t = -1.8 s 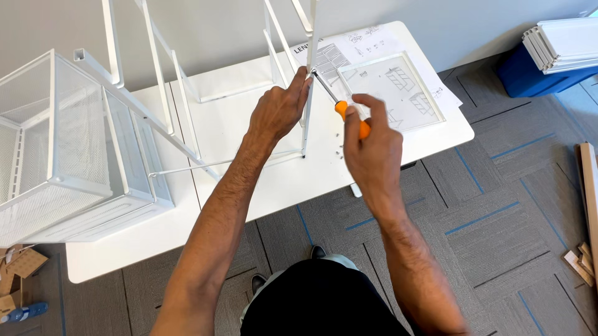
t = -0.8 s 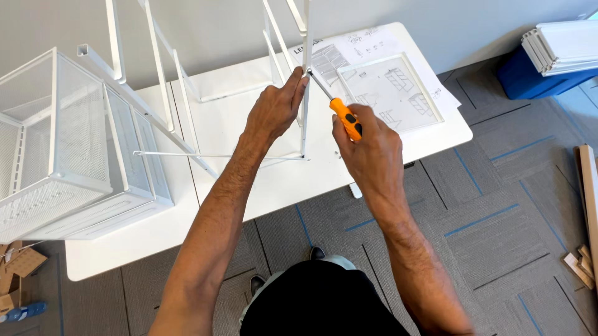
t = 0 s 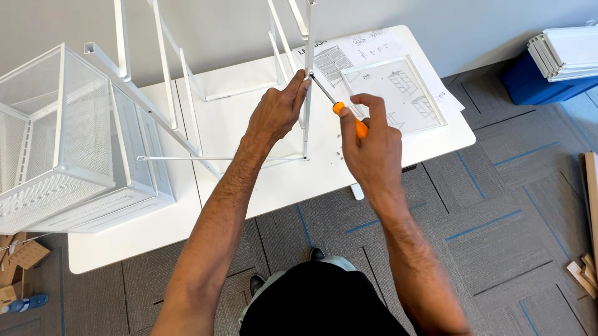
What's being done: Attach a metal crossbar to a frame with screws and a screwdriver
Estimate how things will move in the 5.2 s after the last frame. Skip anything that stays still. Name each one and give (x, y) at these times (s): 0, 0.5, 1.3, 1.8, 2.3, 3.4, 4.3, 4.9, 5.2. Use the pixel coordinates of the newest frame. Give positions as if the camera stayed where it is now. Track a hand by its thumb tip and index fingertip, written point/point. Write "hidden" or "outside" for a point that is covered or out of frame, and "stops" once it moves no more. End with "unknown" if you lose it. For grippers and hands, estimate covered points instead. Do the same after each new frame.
orange-handled screwdriver: (339, 108) (343, 107) (341, 107) (337, 112) (340, 112) (338, 116) stops
right hand: (346, 110)/(350, 109) (350, 113)/(353, 102) (342, 136)/(362, 108) (344, 116)/(344, 126) (340, 110)/(349, 134) (341, 111)/(331, 125) (343, 112)/(320, 129) (348, 120)/(345, 110) (339, 126)/(341, 113)

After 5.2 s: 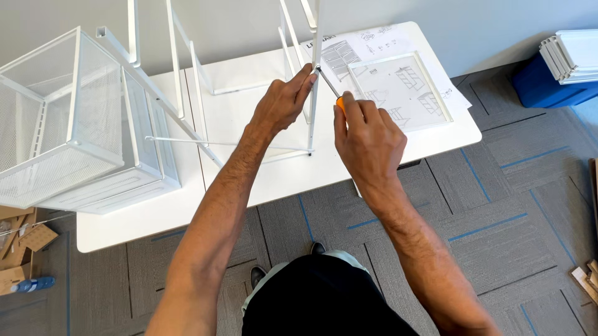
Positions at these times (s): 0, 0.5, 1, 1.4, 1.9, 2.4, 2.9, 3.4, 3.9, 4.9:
orange-handled screwdriver: (341, 102) (345, 107) (347, 104) (376, 131) (386, 171) (387, 176) (383, 187) (379, 174) (349, 175) (309, 208)
thin white X-shaped cross brace: (231, 144) (232, 141) (230, 143) (279, 139) (304, 138) stops
small silver screw: hidden hidden hidden hidden hidden hidden hidden (352, 161) (321, 166) (291, 179)
left hand: (313, 78)/(315, 67) (314, 81)/(315, 69) (308, 85)/(310, 70) (312, 85)/(306, 64) (315, 97)/(302, 72) (346, 165)/(346, 158) (349, 155)/(345, 154) (345, 159)/(347, 156) (317, 165)/(320, 160) (294, 187)/(298, 165)
right hand: (343, 108)/(346, 95) (336, 111)/(345, 103) (356, 96)/(345, 108) (379, 135)/(370, 134) (387, 169)/(380, 171) (389, 174)/(381, 178) (386, 186)/(381, 189) (378, 177)/(379, 175) (350, 181)/(349, 173) (311, 212)/(305, 202)

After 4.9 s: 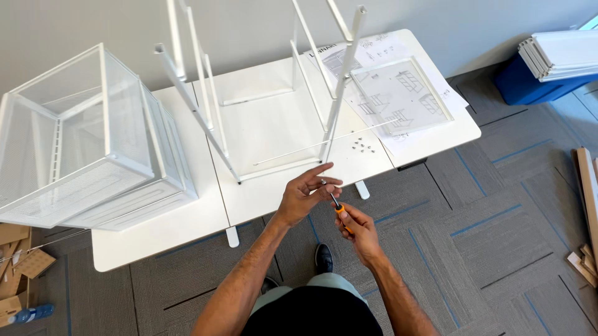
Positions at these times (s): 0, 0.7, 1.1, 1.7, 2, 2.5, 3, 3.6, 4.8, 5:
orange-handled screwdriver: (339, 209) (392, 183) (381, 181) (346, 177) (346, 174) (344, 173) (344, 170) (343, 173) (340, 171) (340, 169)
thin white X-shaped cross brace: (323, 142) (322, 147) (292, 152) (280, 141) (281, 140) (281, 140) (282, 138) (272, 151) (271, 144) (272, 145)
small silver screw: (323, 182) (379, 158) (366, 155) (331, 150) (332, 147) (331, 146) stops
left hand: (333, 188)/(334, 167) (327, 153)/(323, 146) (291, 157)/(289, 149) (278, 144)/(282, 139) (279, 141)/(283, 137) (279, 142)/(283, 137) (282, 143)/(284, 138) (322, 164)/(314, 144) (325, 139)/(327, 138) (326, 136)/(327, 136)
right hand: (343, 213)/(335, 204) (396, 188)/(385, 180) (385, 184)/(375, 177) (348, 179)/(344, 178) (348, 176)/(345, 176) (346, 174)/(342, 175) (344, 173)/(341, 174) (345, 172)/(342, 175) (345, 169)/(332, 174) (344, 165)/(330, 171)

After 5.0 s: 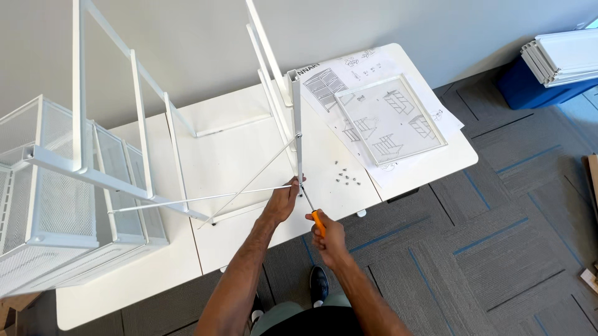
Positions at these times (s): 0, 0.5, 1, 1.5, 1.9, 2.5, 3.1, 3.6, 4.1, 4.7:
right hand: (319, 211)/(304, 217) (312, 216)/(318, 212) (310, 216)/(317, 219) (308, 222)/(319, 218) (325, 211)/(312, 220) (320, 210)/(309, 219) (312, 213)/(314, 216) (320, 209)/(307, 214) (320, 211)/(308, 216) (326, 213)/(322, 213)

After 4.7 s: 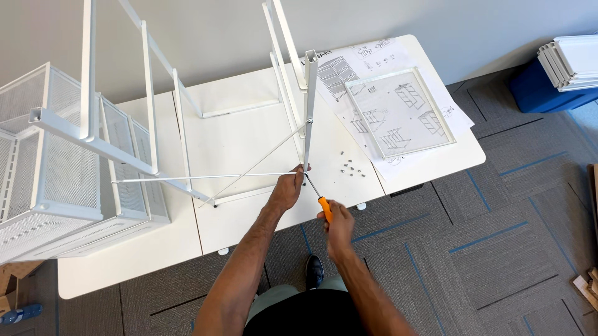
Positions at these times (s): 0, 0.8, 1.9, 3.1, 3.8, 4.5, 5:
orange-handled screwdriver: (322, 201) (318, 204) (317, 204) (320, 201) (324, 203) (335, 212) (371, 217)
left hand: (302, 169)/(307, 166) (303, 170)/(307, 167) (303, 170)/(306, 167) (302, 170)/(306, 169) (302, 171)/(308, 171) (304, 173)/(308, 169) (332, 196)/(331, 192)
right hand: (331, 201)/(327, 202) (323, 201)/(309, 207) (324, 199)/(315, 205) (316, 201)/(318, 202) (315, 204)/(318, 202) (336, 203)/(321, 209) (370, 217)/(359, 217)

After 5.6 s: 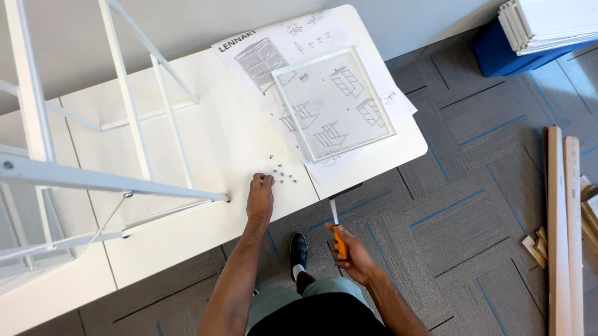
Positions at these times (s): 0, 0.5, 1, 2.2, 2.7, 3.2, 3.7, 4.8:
orange-handled screwdriver: (337, 230) (245, 277) outside (86, 320) outside outside outside outside
thin white X-shaped cross brace: (101, 231) (101, 231) (101, 231) (110, 224) (105, 226) (111, 220) (105, 223) (78, 236)
small silver screw: hidden (220, 247) outside (42, 280) outside outside outside outside
left hand: (270, 186)/(272, 179) (212, 246)/(214, 237) outside outside outside outside outside outside
right hand: (344, 224)/(329, 224) (243, 283)/(242, 270) outside outside/(86, 309) outside outside outside outside

